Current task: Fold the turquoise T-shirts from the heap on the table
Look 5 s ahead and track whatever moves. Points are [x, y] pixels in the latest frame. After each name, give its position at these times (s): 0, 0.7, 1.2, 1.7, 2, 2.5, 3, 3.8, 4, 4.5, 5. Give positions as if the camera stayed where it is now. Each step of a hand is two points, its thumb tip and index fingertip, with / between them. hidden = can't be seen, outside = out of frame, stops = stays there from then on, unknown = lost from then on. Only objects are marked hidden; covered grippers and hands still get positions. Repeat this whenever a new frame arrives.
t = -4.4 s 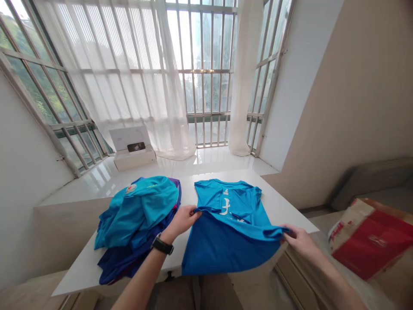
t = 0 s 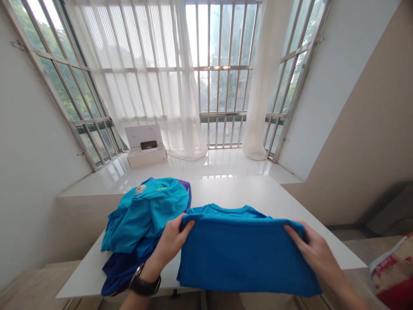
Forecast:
turquoise T-shirt with white print: [245, 248] [235, 236] [238, 227] [229, 212] [229, 210] [228, 208] [229, 212] stops
left hand: [194, 221]/[192, 229] [196, 206]/[197, 198] [217, 224]/[216, 217] [222, 237]/[226, 220] [209, 249]/[217, 225] [208, 219]/[211, 219] [217, 228]/[214, 222] [217, 227]/[221, 227] [220, 225]/[220, 224] [204, 210]/[208, 206] [216, 237]/[217, 234]
right hand: [286, 228]/[285, 229] [259, 209]/[261, 205] [237, 220]/[246, 214] [222, 206]/[221, 196] [222, 218]/[220, 214] [214, 222]/[215, 217] [224, 201]/[229, 211] [224, 205]/[228, 214] [222, 209]/[223, 215] [224, 235]/[221, 228] [250, 249]/[248, 243]

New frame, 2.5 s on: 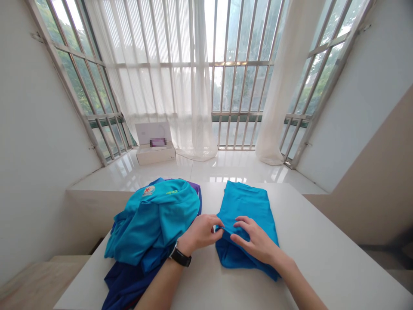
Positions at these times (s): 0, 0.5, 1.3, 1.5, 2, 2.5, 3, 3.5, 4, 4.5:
left hand: [222, 231]/[227, 232] [235, 245]/[230, 236] [233, 242]/[237, 242] [236, 240]/[235, 237] [218, 220]/[223, 216] [231, 254]/[233, 250] [254, 267]/[250, 249] [256, 258]/[253, 251] [260, 254]/[258, 249] [254, 269]/[253, 263]
right hand: [231, 236]/[231, 229] [243, 213]/[247, 224] [243, 218]/[246, 228] [241, 223]/[241, 229] [244, 254]/[238, 245] [274, 276]/[271, 266] [275, 261]/[270, 259] [267, 268]/[264, 260] [263, 261]/[261, 258] [274, 273]/[267, 268]

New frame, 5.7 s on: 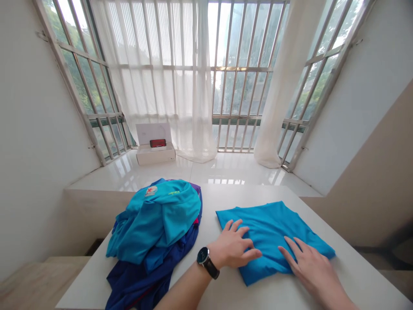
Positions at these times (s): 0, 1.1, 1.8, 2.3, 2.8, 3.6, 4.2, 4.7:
turquoise T-shirt with white print: [272, 238] [255, 241] [236, 222] [238, 222] [239, 222] [238, 217] [240, 219] [239, 220]
left hand: [261, 256]/[254, 253] [252, 246]/[246, 228] [250, 258]/[249, 236] [246, 258]/[249, 246] [244, 238]/[243, 241] [234, 242]/[235, 239] [228, 238]/[229, 238] [220, 236]/[222, 236]
right hand: [279, 250]/[283, 239] [258, 257]/[257, 236] [252, 240]/[249, 230] [265, 261]/[259, 250] [270, 247]/[266, 245] [248, 245]/[243, 241] [228, 252]/[224, 251] [228, 239]/[227, 243]

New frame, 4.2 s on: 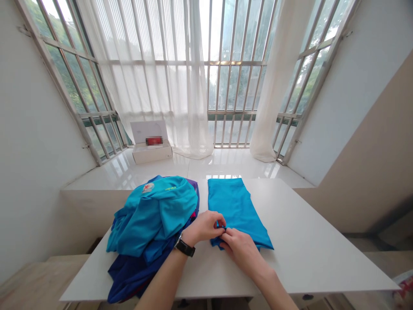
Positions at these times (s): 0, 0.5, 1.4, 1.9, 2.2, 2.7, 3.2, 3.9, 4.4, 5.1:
turquoise T-shirt with white print: [235, 211] [234, 211] [233, 213] [233, 214] [232, 214] [233, 215] [232, 212] [232, 209] [233, 211] [233, 241]
left hand: [223, 229]/[225, 229] [216, 228]/[218, 227] [230, 243]/[223, 232] [218, 235]/[223, 233] [219, 236]/[224, 237] [217, 241]/[220, 242] [257, 256]/[254, 229] [247, 221]/[246, 230] [253, 251]/[259, 237] [229, 306]/[238, 264]
right hand: [224, 242]/[220, 241] [224, 230]/[223, 234] [249, 245]/[248, 233] [253, 237]/[253, 239] [258, 241]/[252, 240] [270, 247]/[263, 246] [266, 236]/[265, 236] [253, 246]/[248, 245] [264, 246]/[264, 236] [261, 293]/[254, 270]

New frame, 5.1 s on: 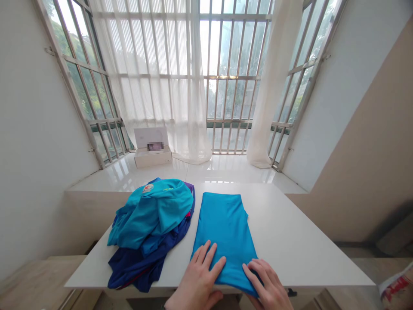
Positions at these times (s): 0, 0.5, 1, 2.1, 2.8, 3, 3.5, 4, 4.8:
turquoise T-shirt with white print: [224, 239] [224, 233] [223, 230] [235, 227] [231, 212] [224, 204] [224, 203] [223, 205] [226, 210]
left hand: [217, 297]/[226, 258] [209, 246]/[205, 254] [203, 234]/[200, 232] [232, 280]/[231, 253] [221, 233]/[222, 227] [217, 222]/[220, 216] [213, 216]/[214, 218] [213, 222]/[212, 215] [211, 212]/[210, 207]
right hand: [247, 287]/[241, 265] [249, 249]/[249, 256] [246, 236]/[253, 241] [238, 253]/[244, 235] [233, 239]/[233, 222] [228, 225]/[229, 210] [233, 223]/[229, 212] [239, 215]/[239, 215] [242, 209]/[246, 217]

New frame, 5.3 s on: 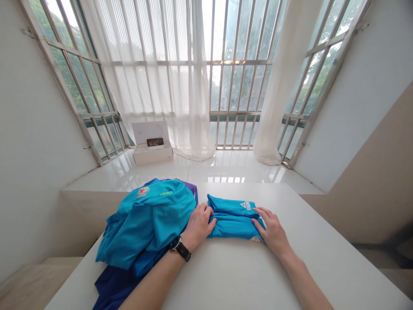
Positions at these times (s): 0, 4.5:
turquoise T-shirt with white print: [234, 219] [272, 250]
left hand: [215, 218]/[214, 215] [244, 276]/[260, 283]
right hand: [254, 218]/[254, 209] [265, 211]/[282, 201]

